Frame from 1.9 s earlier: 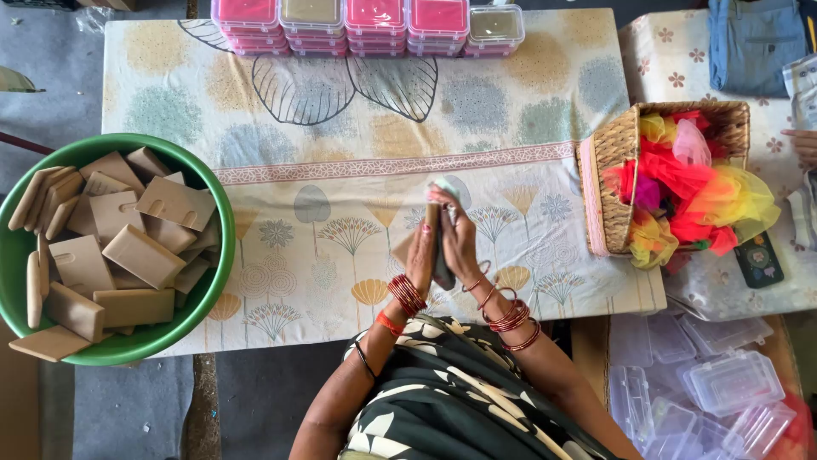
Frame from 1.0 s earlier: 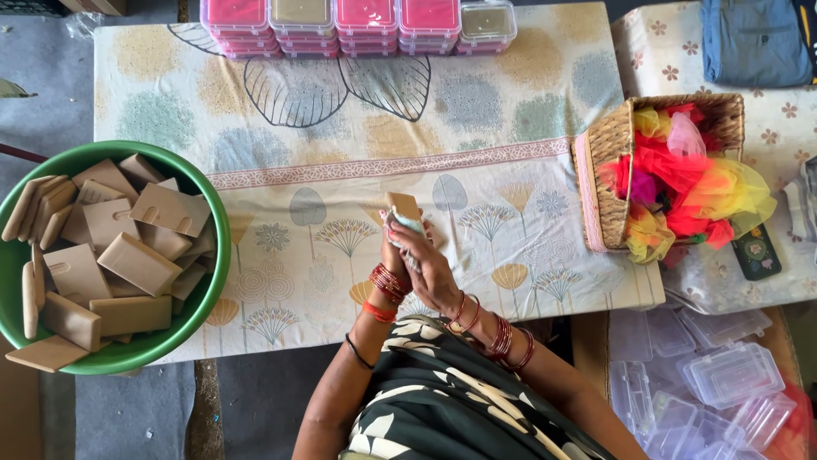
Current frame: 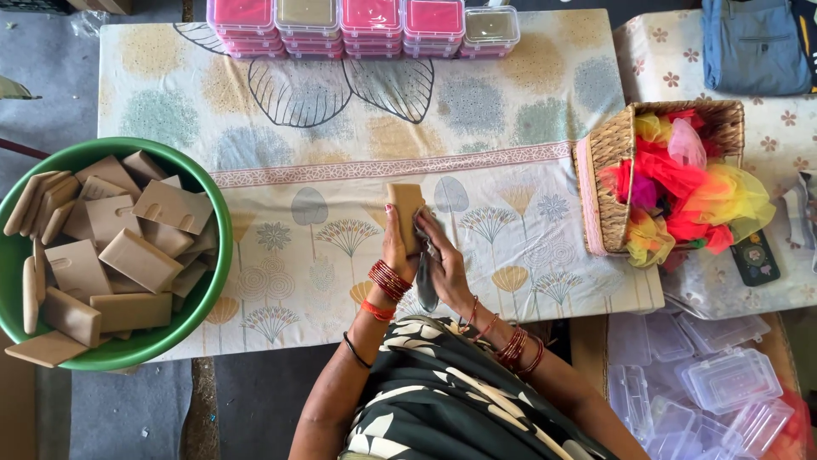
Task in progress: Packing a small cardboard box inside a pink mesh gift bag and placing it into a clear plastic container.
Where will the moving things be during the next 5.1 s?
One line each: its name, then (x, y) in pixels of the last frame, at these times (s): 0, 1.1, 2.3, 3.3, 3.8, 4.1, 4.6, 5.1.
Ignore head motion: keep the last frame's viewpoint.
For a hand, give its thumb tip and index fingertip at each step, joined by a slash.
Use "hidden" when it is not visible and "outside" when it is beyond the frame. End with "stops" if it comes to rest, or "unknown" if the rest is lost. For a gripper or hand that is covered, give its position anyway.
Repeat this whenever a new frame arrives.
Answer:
small flat brown cardboard box: (406, 215) (409, 204) (413, 224) (413, 217) (406, 217) (396, 232) (409, 223) (428, 234)
light blue patterned cloth: (426, 258) (428, 269) (420, 219) (410, 221) (400, 240) (387, 252) (409, 239) (431, 235)
left hand: (390, 210)/(416, 207) (404, 207)/(380, 185) (400, 213)/(424, 199) (396, 211)/(420, 201) (392, 212)/(422, 209) (387, 214)/(413, 206) (402, 207)/(424, 195) (421, 216)/(439, 205)
right hand: (429, 239)/(425, 209) (437, 247)/(436, 224) (422, 233)/(415, 207) (418, 240)/(406, 207) (408, 244)/(402, 211) (391, 245)/(399, 207) (410, 229)/(412, 198) (434, 226)/(430, 196)

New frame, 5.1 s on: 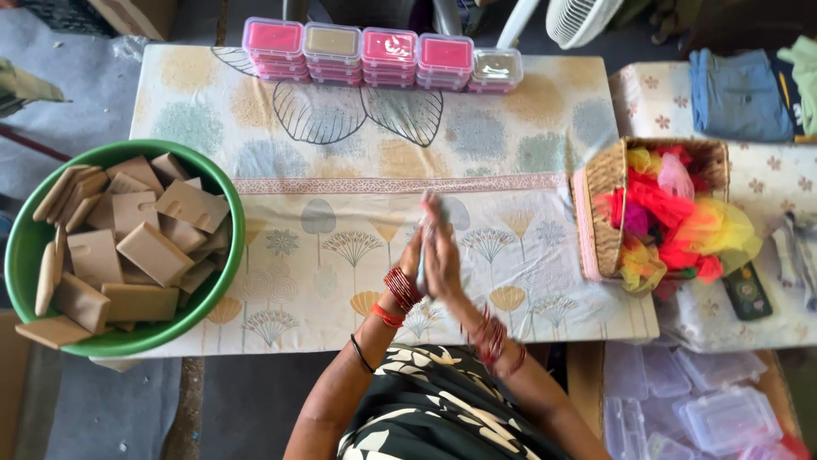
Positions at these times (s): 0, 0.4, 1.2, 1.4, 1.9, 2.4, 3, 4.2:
small flat brown cardboard box: (425, 245) (441, 246) (438, 244) (442, 253) (420, 250) (425, 252) (412, 225) (405, 223)
light blue patterned cloth: (428, 236) (446, 213) (442, 228) (474, 213) (460, 227) (427, 220) (419, 230) (411, 239)
left hand: (419, 226)/(437, 219) (432, 219)/(449, 220) (431, 213)/(452, 221) (427, 226)/(453, 227) (401, 223)/(431, 224) (409, 224)/(427, 219) (403, 220)/(426, 218) (390, 221)/(412, 219)
right hand: (431, 228)/(429, 200) (449, 206)/(452, 180) (440, 208)/(444, 182) (480, 185)/(468, 174) (469, 206)/(448, 199) (435, 234)/(431, 215) (423, 250)/(418, 224) (415, 248)/(411, 226)

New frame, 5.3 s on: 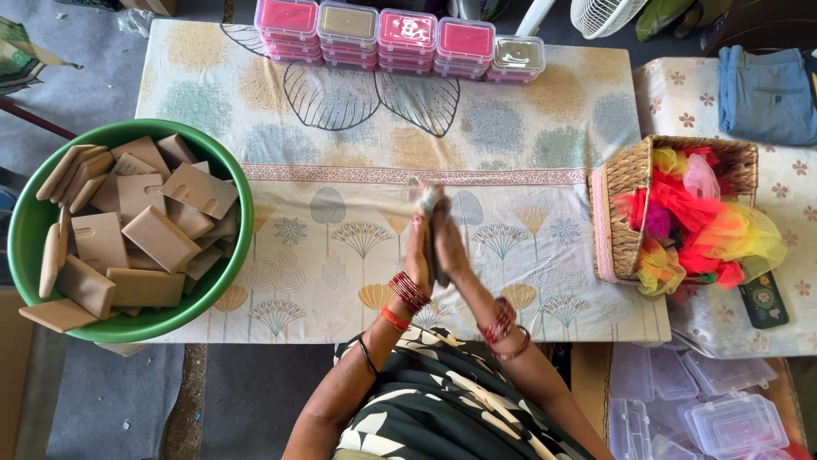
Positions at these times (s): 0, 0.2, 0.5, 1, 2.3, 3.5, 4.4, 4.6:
small flat brown cardboard box: (429, 245) (412, 221) (439, 248) (415, 229) (414, 215) (427, 243) (431, 241) (432, 248)
light blue patterned cloth: (431, 207) (423, 222) (442, 200) (443, 231) (434, 235) (429, 202) (435, 194) (422, 208)
left hand: (415, 220)/(427, 201) (405, 220)/(426, 209) (421, 224)/(441, 221) (417, 217)/(408, 207) (411, 206)/(404, 200) (417, 218)/(434, 213) (427, 220)/(443, 216) (429, 222)/(449, 218)
right hand: (440, 208)/(432, 200) (426, 229)/(427, 206) (451, 193)/(447, 195) (448, 231)/(437, 230) (439, 251)/(428, 243) (434, 215)/(427, 207) (447, 214)/(440, 203) (439, 218)/(432, 202)

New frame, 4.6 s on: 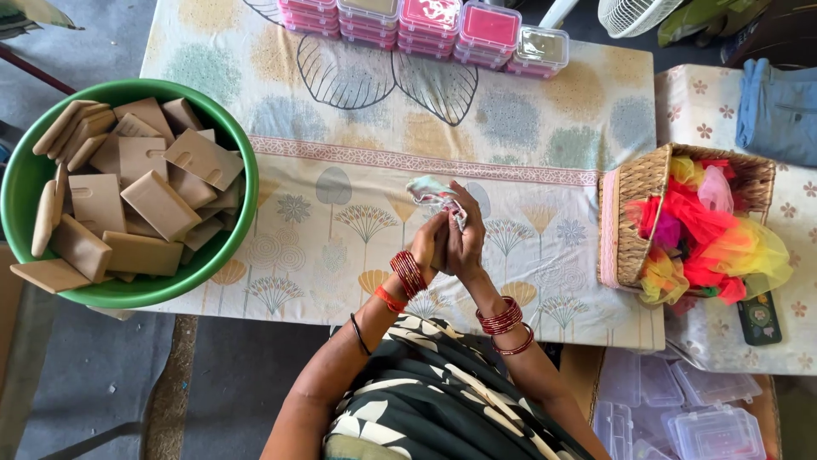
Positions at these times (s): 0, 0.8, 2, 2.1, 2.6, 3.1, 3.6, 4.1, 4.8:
small flat brown cardboard box: (442, 240) (411, 213) (435, 232) (438, 229) (422, 214) (430, 226) (420, 216) (421, 218) (430, 238)
light blue patterned cloth: (438, 199) (482, 248) (446, 189) (449, 198) (472, 217) (442, 224) (414, 248) (413, 244) (437, 210)
left hand: (441, 213)/(460, 211) (384, 196)/(420, 191) (434, 204)/(453, 203) (435, 204)/(457, 203) (404, 187)/(420, 195) (398, 193)/(435, 201) (408, 203)/(437, 209) (410, 204)/(430, 196) (423, 201)/(453, 195)
right hand: (454, 211)/(449, 194) (505, 229)/(491, 226) (450, 201)/(449, 180) (460, 191)/(455, 186) (496, 200)/(480, 183) (455, 225)/(446, 218) (436, 256)/(410, 247) (418, 253)/(408, 244) (452, 222)/(437, 204)

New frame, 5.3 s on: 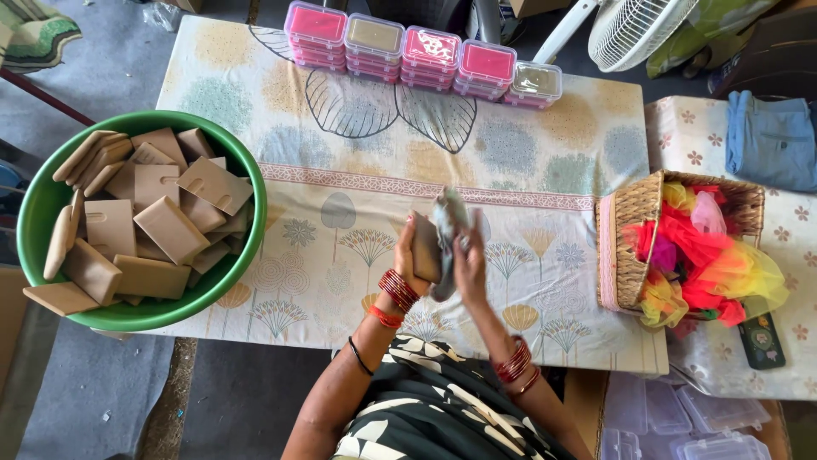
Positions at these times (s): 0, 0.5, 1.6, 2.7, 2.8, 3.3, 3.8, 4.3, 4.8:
small flat brown cardboard box: (425, 248) (426, 254) (431, 254) (443, 251) (446, 253) (432, 246) (426, 242) (425, 245) (431, 256)
light blue patterned cloth: (447, 236) (448, 230) (436, 230) (457, 244) (458, 243) (441, 253) (433, 245) (424, 238) (441, 230)
left hand: (409, 219)/(431, 217) (409, 219)/(445, 216) (434, 225)/(445, 216) (438, 228)/(442, 212) (444, 231)/(447, 212) (427, 224)/(440, 217) (418, 225)/(428, 207) (414, 228)/(438, 222) (423, 225)/(444, 227)
right hand: (456, 237)/(470, 214) (469, 236)/(457, 226) (451, 241)/(443, 217) (461, 223)/(464, 206) (463, 223)/(464, 205) (440, 277)/(443, 237) (437, 261)/(439, 228) (432, 257)/(429, 229) (443, 248)/(438, 229)

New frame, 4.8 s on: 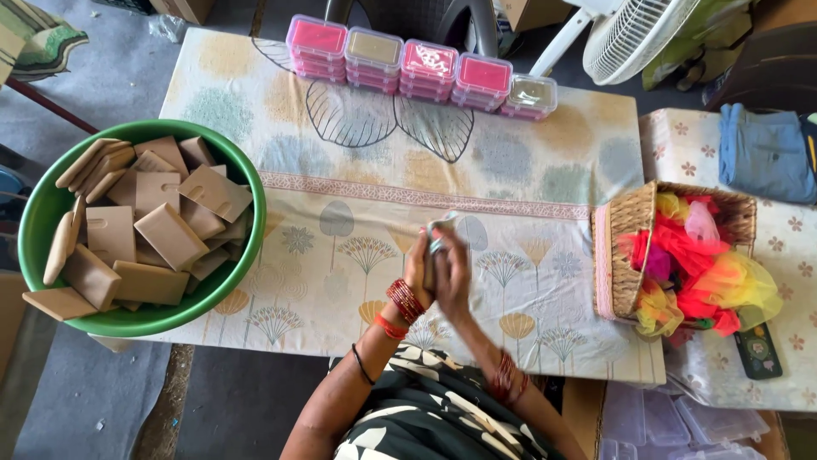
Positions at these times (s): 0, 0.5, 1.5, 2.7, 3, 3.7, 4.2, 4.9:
small flat brown cardboard box: (430, 262) (434, 255) (438, 259) (417, 244) (437, 261) (441, 256) (419, 241) (426, 253)
light blue patterned cloth: (440, 235) (453, 237) (444, 226) (433, 267) (455, 228) (476, 243) (447, 265) (430, 249)
left hand: (422, 231)/(443, 234) (420, 230)/(439, 236) (423, 235)/(439, 221) (394, 228)/(433, 233) (418, 236)/(445, 230) (436, 237)/(448, 237) (417, 231)/(400, 219) (417, 229)/(443, 233)
right hand: (442, 252)/(437, 234) (454, 231)/(461, 231) (449, 231)/(451, 207) (432, 279)/(432, 254) (456, 227)/(458, 210) (487, 230)/(481, 222) (447, 271)/(446, 251) (428, 265)/(430, 245)

